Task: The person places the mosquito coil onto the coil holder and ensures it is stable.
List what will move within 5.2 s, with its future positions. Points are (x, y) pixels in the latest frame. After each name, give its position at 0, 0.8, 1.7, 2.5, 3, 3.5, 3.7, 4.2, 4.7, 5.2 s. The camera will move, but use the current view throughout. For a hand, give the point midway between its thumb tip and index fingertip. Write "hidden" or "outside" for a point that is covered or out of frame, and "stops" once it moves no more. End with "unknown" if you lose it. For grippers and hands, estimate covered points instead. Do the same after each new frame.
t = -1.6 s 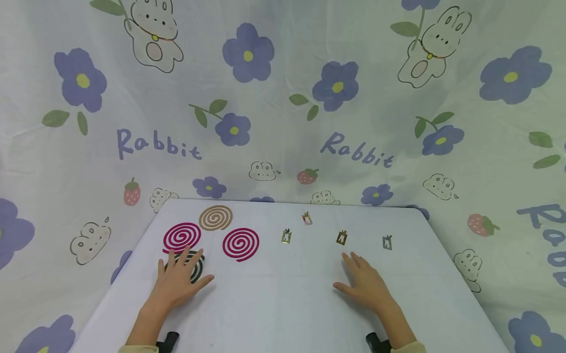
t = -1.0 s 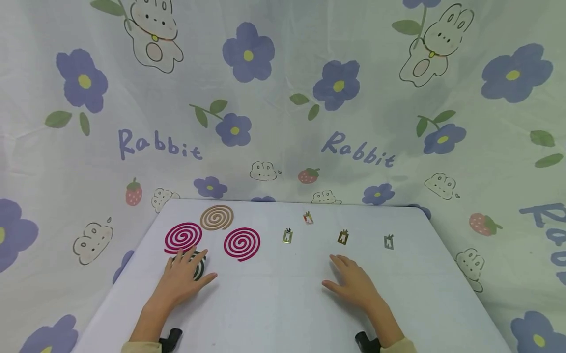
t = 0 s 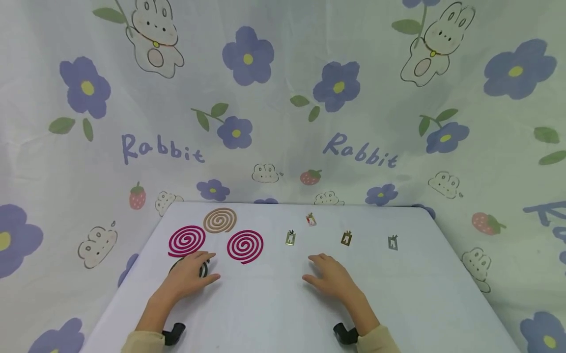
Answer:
left hand: (210, 269) (214, 261) (215, 248) (218, 243) (220, 245) (224, 246) stops
right hand: (301, 270) (283, 265) (263, 252) (255, 247) (250, 244) (250, 248) stops

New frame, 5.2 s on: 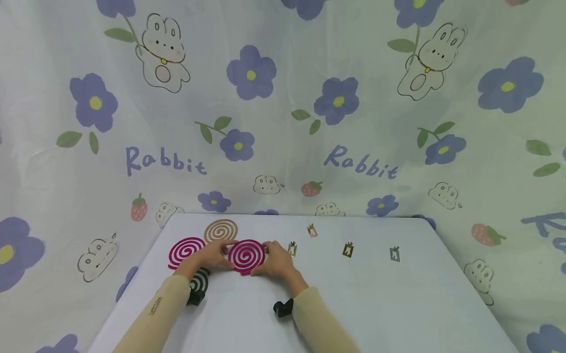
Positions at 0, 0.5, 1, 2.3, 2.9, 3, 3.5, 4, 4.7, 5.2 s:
magenta mosquito coil: (247, 256) (248, 250) (250, 245) (267, 243) (275, 245) (276, 246) (281, 248) (288, 245) (294, 242) (295, 242)
left hand: (228, 256) (233, 249) (231, 241) (249, 241) (258, 244) (258, 244) (264, 246) (273, 244) (278, 238) (281, 238)
right hand: (249, 261) (251, 254) (253, 248) (272, 239) (278, 245) (278, 245) (283, 247) (290, 243) (294, 241) (296, 243)

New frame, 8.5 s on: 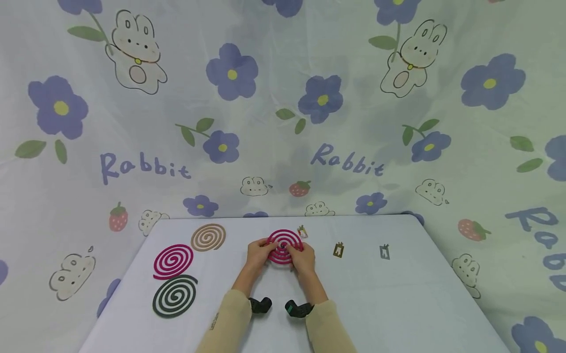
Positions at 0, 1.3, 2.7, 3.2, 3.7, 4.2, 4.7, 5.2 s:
left hand: (269, 244) (269, 245) (269, 245) (267, 243) (265, 247) (264, 249) (262, 250) (258, 253)
right hand: (284, 249) (284, 250) (286, 249) (289, 247) (288, 249) (288, 252) (292, 254) (293, 259)

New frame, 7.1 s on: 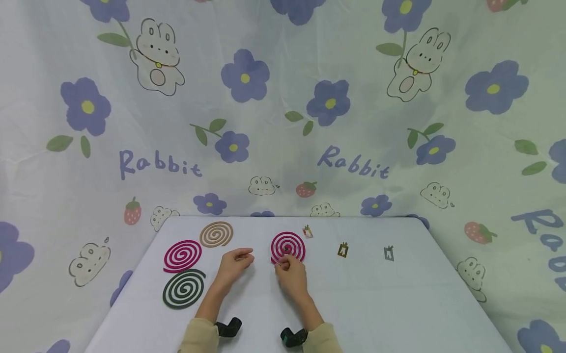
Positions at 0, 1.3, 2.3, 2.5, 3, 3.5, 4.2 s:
left hand: (246, 257) (209, 273) (163, 291) (157, 293) (154, 296) (154, 297) (161, 297)
right hand: (272, 267) (259, 274) (248, 281) (248, 282) (250, 282) (249, 282) (241, 285)

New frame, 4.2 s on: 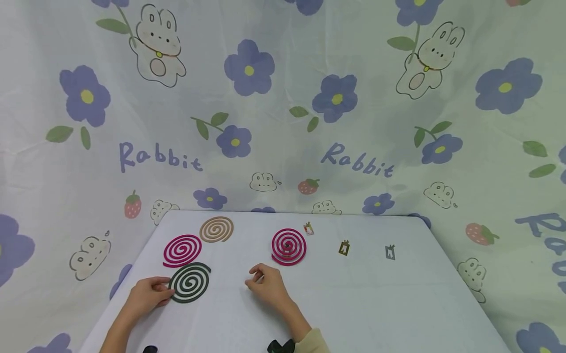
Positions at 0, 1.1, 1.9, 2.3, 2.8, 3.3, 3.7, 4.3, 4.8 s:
dark green mosquito coil: (189, 282) (196, 283) (206, 283) (210, 283) (212, 284) (212, 283) (213, 284) (212, 284) (215, 279)
left hand: (160, 291) (167, 291) (178, 291) (183, 292) (185, 291) (186, 293) (188, 293) (189, 289) (192, 282)
right hand: (241, 281) (223, 285) (217, 289) (220, 291) (217, 294) (216, 296) (215, 296) (214, 295) (218, 289)

